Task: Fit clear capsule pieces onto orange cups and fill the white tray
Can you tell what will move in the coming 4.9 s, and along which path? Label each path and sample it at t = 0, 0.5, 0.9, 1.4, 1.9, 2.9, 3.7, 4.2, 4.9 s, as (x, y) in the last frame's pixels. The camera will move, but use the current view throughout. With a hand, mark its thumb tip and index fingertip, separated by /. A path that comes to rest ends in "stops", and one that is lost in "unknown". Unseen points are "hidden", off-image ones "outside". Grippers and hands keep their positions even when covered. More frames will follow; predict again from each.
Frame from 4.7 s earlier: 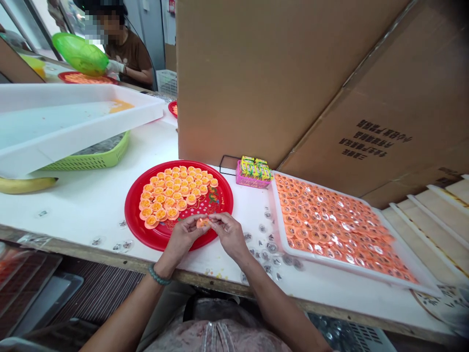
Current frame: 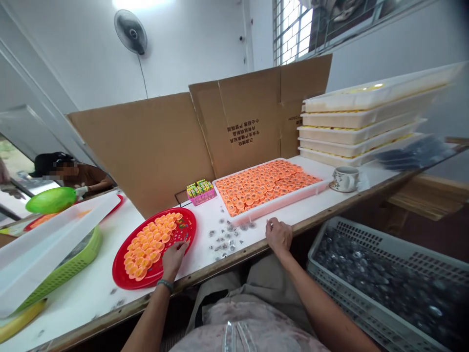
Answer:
left hand: (186, 243)/(186, 246) (186, 245)/(187, 248) (187, 242)/(189, 244) (190, 241)/(192, 240) (174, 240)/(177, 239) (156, 227)/(158, 228) (155, 226)/(157, 228) (166, 226)/(171, 227) (167, 223)/(175, 228)
right hand: (270, 221)/(270, 223) (267, 222)/(269, 227) (267, 222)/(270, 227) (228, 216)/(225, 212) (216, 214)/(217, 218) (176, 228)/(176, 230) (175, 229)/(176, 230) stops

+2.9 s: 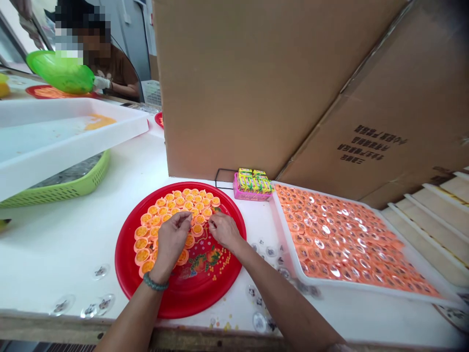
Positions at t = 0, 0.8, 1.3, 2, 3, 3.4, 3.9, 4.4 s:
orange cup: hidden hidden (210, 241) (217, 248) (223, 249) (224, 250) (218, 245) (211, 240)
clear capsule piece: hidden hidden hidden hidden hidden hidden (257, 247) (222, 242)
left hand: (193, 215)/(192, 214) (193, 215)/(191, 214) (215, 234)/(214, 230) (218, 230)/(222, 241) (233, 257)/(227, 249) (233, 258)/(233, 245) (232, 249)/(221, 241) (224, 244)/(215, 235)
right hand: (212, 223)/(209, 224) (209, 222)/(208, 223) (219, 245)/(214, 242) (218, 241)/(216, 239) (270, 251)/(263, 249) (275, 262)/(266, 262) (259, 243)/(253, 237) (224, 242)/(221, 232)

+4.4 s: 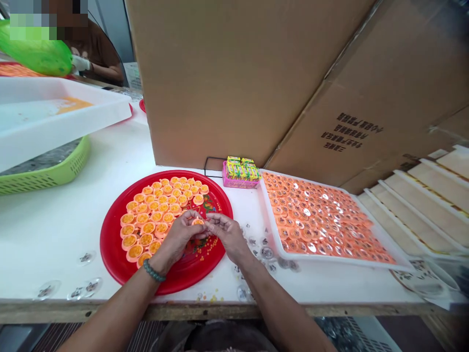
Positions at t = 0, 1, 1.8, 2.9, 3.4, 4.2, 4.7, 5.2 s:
orange cup: (197, 223) (205, 226) (208, 227) (208, 229) (208, 229) (208, 228) stops
left hand: (209, 226)/(201, 219) (214, 235)/(210, 219) (214, 235)/(211, 220) (214, 237)/(208, 224) (213, 237)/(210, 224) (210, 232)/(215, 221) (212, 233)/(208, 225) (211, 234)/(207, 229)
right hand: (209, 224)/(207, 216) (220, 227)/(221, 223) (218, 226)/(216, 221) (215, 233)/(216, 228) (216, 233)/(215, 229) (213, 224)/(211, 222) (210, 238)/(210, 221) (207, 238)/(206, 223)

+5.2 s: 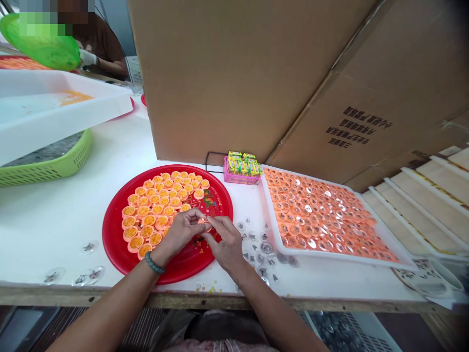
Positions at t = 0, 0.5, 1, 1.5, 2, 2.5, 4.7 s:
orange cup: (204, 223) (206, 220) (205, 223) (207, 224) (207, 221) (206, 223) (337, 206)
clear capsule piece: (204, 222) (207, 219) (206, 222) (208, 223) (208, 220) (207, 222) (337, 205)
left hand: (210, 227)/(206, 223) (213, 225)/(211, 215) (212, 227)/(210, 215) (213, 226)/(212, 220) (214, 227)/(211, 218) (213, 227)/(213, 219) (186, 200)/(185, 200)
right hand: (206, 231)/(205, 217) (216, 222)/(211, 215) (210, 221)/(208, 223) (215, 220)/(210, 221) (212, 227)/(207, 213) (211, 229)/(206, 214) (329, 202)/(328, 199)

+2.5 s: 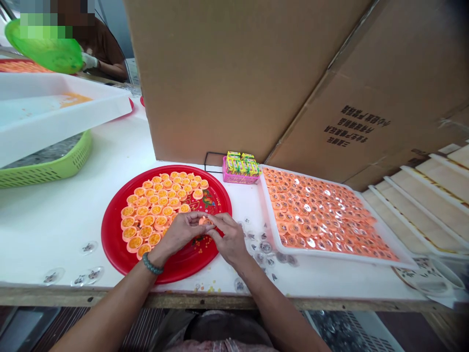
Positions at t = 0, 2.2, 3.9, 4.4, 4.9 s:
orange cup: (204, 223) (335, 204) hidden hidden hidden
clear capsule piece: (205, 222) (335, 203) hidden hidden hidden
orange cup: (198, 194) (198, 194) (198, 205) (200, 210) (200, 213)
left hand: (211, 227)/(211, 219) (184, 200)/(183, 200) (194, 202)/(202, 204) (200, 207)/(199, 204) (199, 209)/(201, 205)
right hand: (209, 228)/(204, 214) (327, 201)/(326, 197) unknown

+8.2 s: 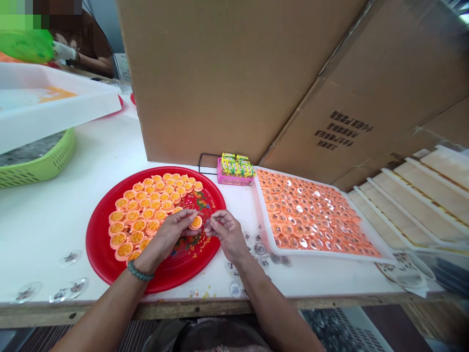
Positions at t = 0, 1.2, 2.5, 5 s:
clear capsule piece: (208, 227) (199, 220) (201, 220) hidden
left hand: (199, 216)/(198, 215) (200, 218)/(205, 213) (206, 227)/(202, 208) (154, 195)/(155, 192)
right hand: (213, 221)/(213, 217) (199, 219)/(201, 217) (202, 222)/(201, 219) (281, 191)/(277, 186)

